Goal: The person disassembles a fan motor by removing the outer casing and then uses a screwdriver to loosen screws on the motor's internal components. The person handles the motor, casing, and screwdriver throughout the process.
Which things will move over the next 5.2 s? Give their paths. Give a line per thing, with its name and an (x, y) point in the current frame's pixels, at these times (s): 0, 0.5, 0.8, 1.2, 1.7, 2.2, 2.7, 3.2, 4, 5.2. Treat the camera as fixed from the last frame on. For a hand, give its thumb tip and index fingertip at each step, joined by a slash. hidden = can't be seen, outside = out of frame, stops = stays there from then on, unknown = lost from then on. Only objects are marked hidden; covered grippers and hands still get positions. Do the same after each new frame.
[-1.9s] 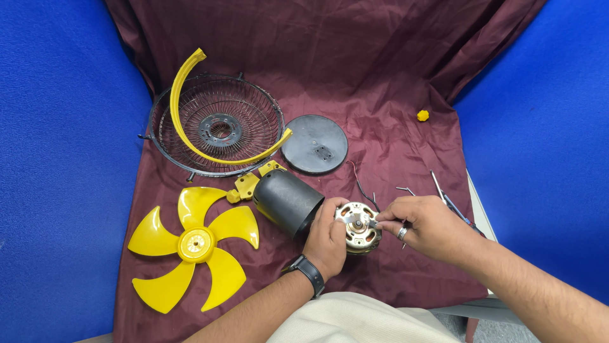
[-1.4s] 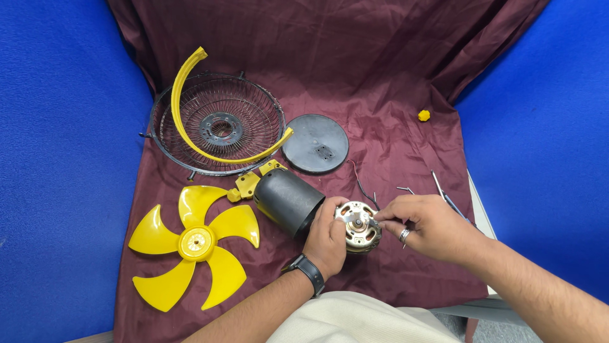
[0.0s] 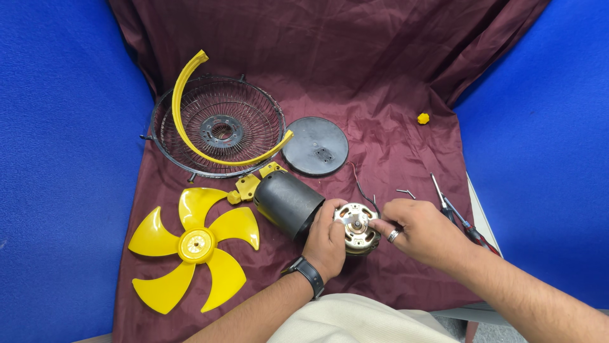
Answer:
long silver screw: (402, 191) (402, 191) (402, 191) (402, 191) (402, 191) (402, 191) (403, 191) (413, 195) (399, 198) (381, 194)
right hand: (374, 227)/(390, 224) (379, 227)/(377, 219) (376, 230)/(386, 222) (381, 230)/(381, 222) (380, 229)/(378, 221) (405, 198)/(409, 192) (407, 195)/(407, 190) (419, 194)/(419, 191) (404, 203)/(402, 199) (387, 196)/(385, 198)

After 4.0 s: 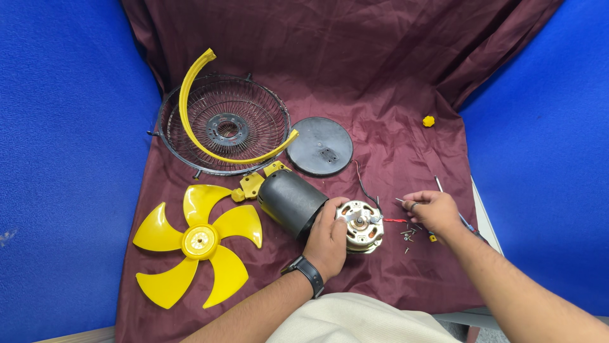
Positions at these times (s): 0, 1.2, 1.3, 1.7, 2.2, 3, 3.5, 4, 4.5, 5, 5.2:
black motor casing: (291, 201) (291, 201) (291, 201) (291, 201) (291, 201) (291, 201) (291, 201) (287, 208) stops
long silver screw: (402, 200) (383, 195) (390, 185) (364, 195) hidden hidden hidden hidden hidden hidden hidden
left hand: (340, 220)/(345, 202) (344, 217)/(350, 199) (344, 217)/(349, 198) (347, 215)/(355, 196) (343, 198)/(353, 207) (352, 208)/(354, 205) (349, 206)/(350, 205) (352, 209)/(353, 207) stops
right hand: (406, 205)/(404, 201) (389, 198)/(387, 199) (393, 186)/(391, 186) (372, 197)/(367, 192) (373, 204)/(372, 200) (371, 212)/(367, 200) (373, 205)/(371, 197) (370, 210)/(364, 203) (368, 212)/(361, 205) (361, 208)/(365, 200) (357, 207)/(367, 200)

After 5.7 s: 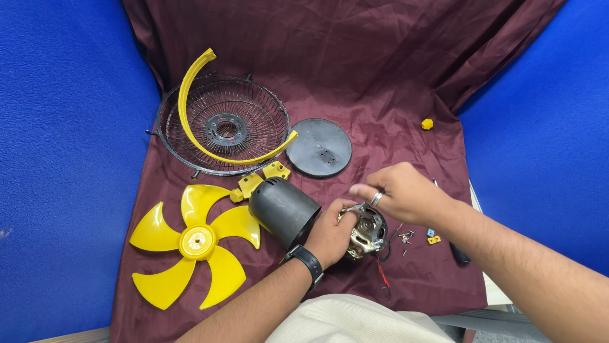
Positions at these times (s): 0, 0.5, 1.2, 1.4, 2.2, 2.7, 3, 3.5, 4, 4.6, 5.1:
right hand: (354, 193)/(379, 196) (369, 211)/(365, 200) (365, 211)/(370, 202) (361, 210)/(370, 202) (359, 211)/(376, 205) (368, 211)/(359, 202) (355, 206)/(373, 203) (362, 212)/(369, 203) (373, 189)/(386, 195) (377, 247)/(377, 236) (374, 249)/(388, 240)

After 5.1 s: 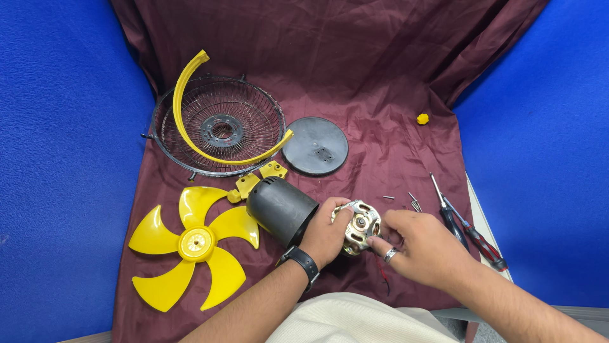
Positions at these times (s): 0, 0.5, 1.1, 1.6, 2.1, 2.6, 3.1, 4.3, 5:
metal fan motor with wires: (359, 227) (360, 223) (356, 205) (354, 208) (353, 210) stops
black-handled screwdriver: (446, 214) (446, 214) (447, 217) (453, 200) (454, 192) (444, 183) (419, 185) (413, 182) (400, 185)
left hand: (349, 209)/(351, 205) (352, 206)/(349, 205) (343, 189)/(345, 193) (342, 191)/(344, 193) (340, 193)/(347, 196) (340, 194)/(344, 196) (338, 194)/(343, 197) (341, 197)/(344, 197) (341, 198)/(343, 198)
right hand: (370, 245)/(384, 236) (373, 232)/(378, 231) (444, 243)/(467, 230) (474, 210)/(472, 208) (482, 171)/(477, 169) (485, 171)/(467, 151) (446, 172)/(433, 158) (444, 173)/(430, 130) (435, 176)/(421, 135)

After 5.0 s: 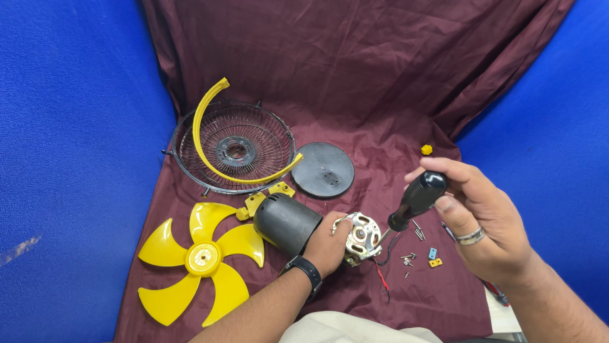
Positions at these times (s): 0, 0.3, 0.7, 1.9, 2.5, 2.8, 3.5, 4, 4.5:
black-handled screwdriver: (407, 210) (414, 214) (414, 211) (415, 215) (411, 211) (412, 212) (420, 217) stops
right hand: (441, 203)/(428, 164) (432, 213)/(456, 181) (441, 209)/(431, 164) (436, 212)/(424, 166) (416, 213)/(422, 170) (435, 210)/(427, 175) (415, 213)/(422, 167) (411, 210)/(420, 177) (421, 212)/(418, 182)

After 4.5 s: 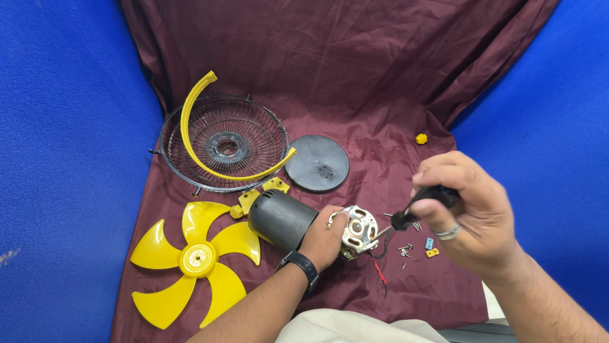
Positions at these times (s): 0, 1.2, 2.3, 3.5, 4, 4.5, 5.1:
black-handled screwdriver: (412, 211) (410, 212) (410, 208) (407, 209) (405, 207) (402, 202) (403, 209)
right hand: (415, 204)/(412, 173) (403, 211)/(407, 174) (436, 211)/(428, 169) (418, 213)/(414, 178) (419, 210)/(414, 174) (421, 202)/(412, 159) (398, 216)/(406, 178)

